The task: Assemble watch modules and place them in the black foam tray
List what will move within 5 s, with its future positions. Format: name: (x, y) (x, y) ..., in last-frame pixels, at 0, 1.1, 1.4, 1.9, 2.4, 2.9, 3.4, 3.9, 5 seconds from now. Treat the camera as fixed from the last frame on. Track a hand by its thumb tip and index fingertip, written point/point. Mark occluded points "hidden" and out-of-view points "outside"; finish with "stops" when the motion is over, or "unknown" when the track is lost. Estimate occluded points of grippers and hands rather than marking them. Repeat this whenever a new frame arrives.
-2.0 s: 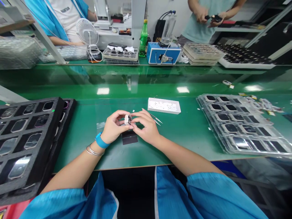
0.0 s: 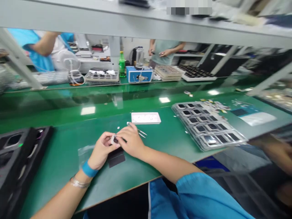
white watch module with yellow-taped battery: (114, 140) (109, 135) (110, 136) (110, 137) (114, 138) (114, 138) (110, 135) (117, 142) (103, 142)
right hand: (117, 137)/(116, 140) (111, 141)/(110, 132) (116, 145)/(116, 140) (121, 135)/(121, 133) (120, 138)/(120, 139) (119, 137)/(119, 139) (118, 136)/(118, 133) (120, 138)/(116, 134) (113, 145)/(112, 146)

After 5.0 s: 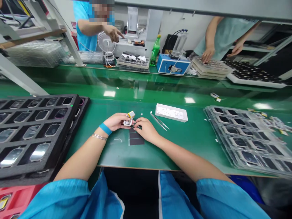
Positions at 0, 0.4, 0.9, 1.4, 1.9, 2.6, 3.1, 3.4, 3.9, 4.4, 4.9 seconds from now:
white watch module with yellow-taped battery: (128, 122) (128, 122) (127, 123) (127, 122) (127, 121) (128, 121) (128, 122) (128, 120) (133, 122) stops
left hand: (132, 119)/(133, 117) (132, 120)/(133, 118) (132, 120)/(134, 119) (131, 119)/(132, 117) (131, 118)/(133, 117) (133, 119)/(133, 118) (133, 119)/(133, 117) (133, 118)/(133, 116) (137, 119)/(137, 118) (138, 121)/(139, 120) (139, 121)/(139, 119)
right hand: (135, 128)/(133, 129) (133, 129)/(133, 128) (134, 127)/(133, 128) (134, 130)/(134, 131) (139, 123)/(139, 125) (144, 121)/(144, 123) (144, 119)/(143, 120) (144, 119)/(143, 121) (140, 119)/(142, 118) (137, 123)/(139, 121) (138, 124)/(137, 123)

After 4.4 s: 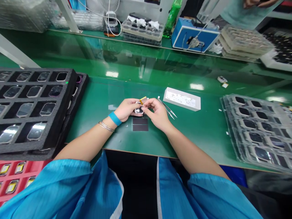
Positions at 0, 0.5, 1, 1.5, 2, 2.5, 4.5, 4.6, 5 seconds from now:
white watch module with yellow-taped battery: (139, 109) (139, 108) (142, 109) (140, 108) (142, 104) (143, 104) hidden hidden hidden
white watch module with yellow-taped battery: (222, 80) (222, 80) (222, 80) (222, 80) (222, 80) (222, 80) (207, 77) (205, 79) (202, 76)
left hand: (143, 106)/(145, 105) (144, 105)/(145, 104) (145, 109)/(148, 104) (142, 105)/(146, 102) (147, 105)/(148, 98) (148, 105)/(149, 100) unknown
right hand: (142, 108)/(144, 106) (143, 109)/(143, 108) (146, 101)/(146, 102) (142, 106)/(138, 106) (141, 109)/(142, 98) (140, 109)/(140, 99) (199, 78)/(204, 75) (198, 78)/(202, 77) (196, 77)/(198, 76)

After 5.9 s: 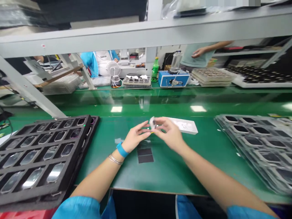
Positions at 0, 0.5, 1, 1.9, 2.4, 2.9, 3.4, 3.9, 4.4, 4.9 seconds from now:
white watch module with yellow-taped battery: (152, 123) (147, 134) (146, 136) (147, 135) (150, 134) (148, 131) (146, 133) (149, 133) (148, 136) (144, 132)
left hand: (150, 133)/(149, 121) (151, 140)/(149, 129) (153, 142)/(149, 132) (152, 142)/(147, 133) (150, 138)/(146, 129) (149, 135)/(146, 128) (147, 137)/(145, 128) (150, 139)/(147, 130) (151, 138)/(147, 131) (145, 132)/(142, 127)
right hand: (154, 127)/(156, 119) (150, 138)/(148, 136) (150, 139)/(149, 139) (149, 139)/(147, 139) (151, 138)/(150, 139) (177, 120)/(175, 120) (154, 132)/(153, 133) (151, 134)/(150, 136) (150, 136)/(150, 138) (150, 138)/(150, 136)

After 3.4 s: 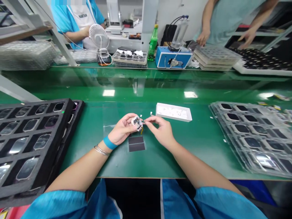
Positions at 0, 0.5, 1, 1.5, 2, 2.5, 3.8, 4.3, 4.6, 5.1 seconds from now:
white watch module with yellow-taped battery: (137, 123) (140, 123) (138, 124) (135, 121) (142, 130) (142, 132) (125, 118) (126, 119) (125, 120) (130, 123)
left hand: (138, 127)/(136, 117) (142, 129)/(139, 118) (143, 128)/(139, 119) (137, 122)/(134, 115) (144, 131)/(142, 125) (145, 131)/(144, 125) (126, 116)/(126, 114) (127, 118)/(127, 115) (128, 118)/(127, 115) (134, 121)/(131, 119)
right hand: (147, 121)/(145, 121) (143, 123)/(142, 125) (142, 125)/(142, 127) (142, 128)/(142, 124) (146, 127)/(144, 120) (145, 126)/(144, 120) (132, 132)/(130, 132) (129, 131)/(129, 133) (130, 131)/(129, 133) (139, 123)/(140, 124)

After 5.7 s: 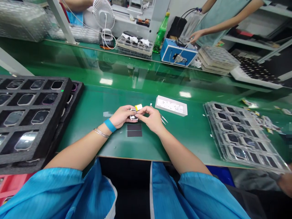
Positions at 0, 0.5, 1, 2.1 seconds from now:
right hand: (136, 115)/(138, 115) (136, 114)/(138, 110) (140, 108)/(140, 109) (135, 116)/(134, 105)

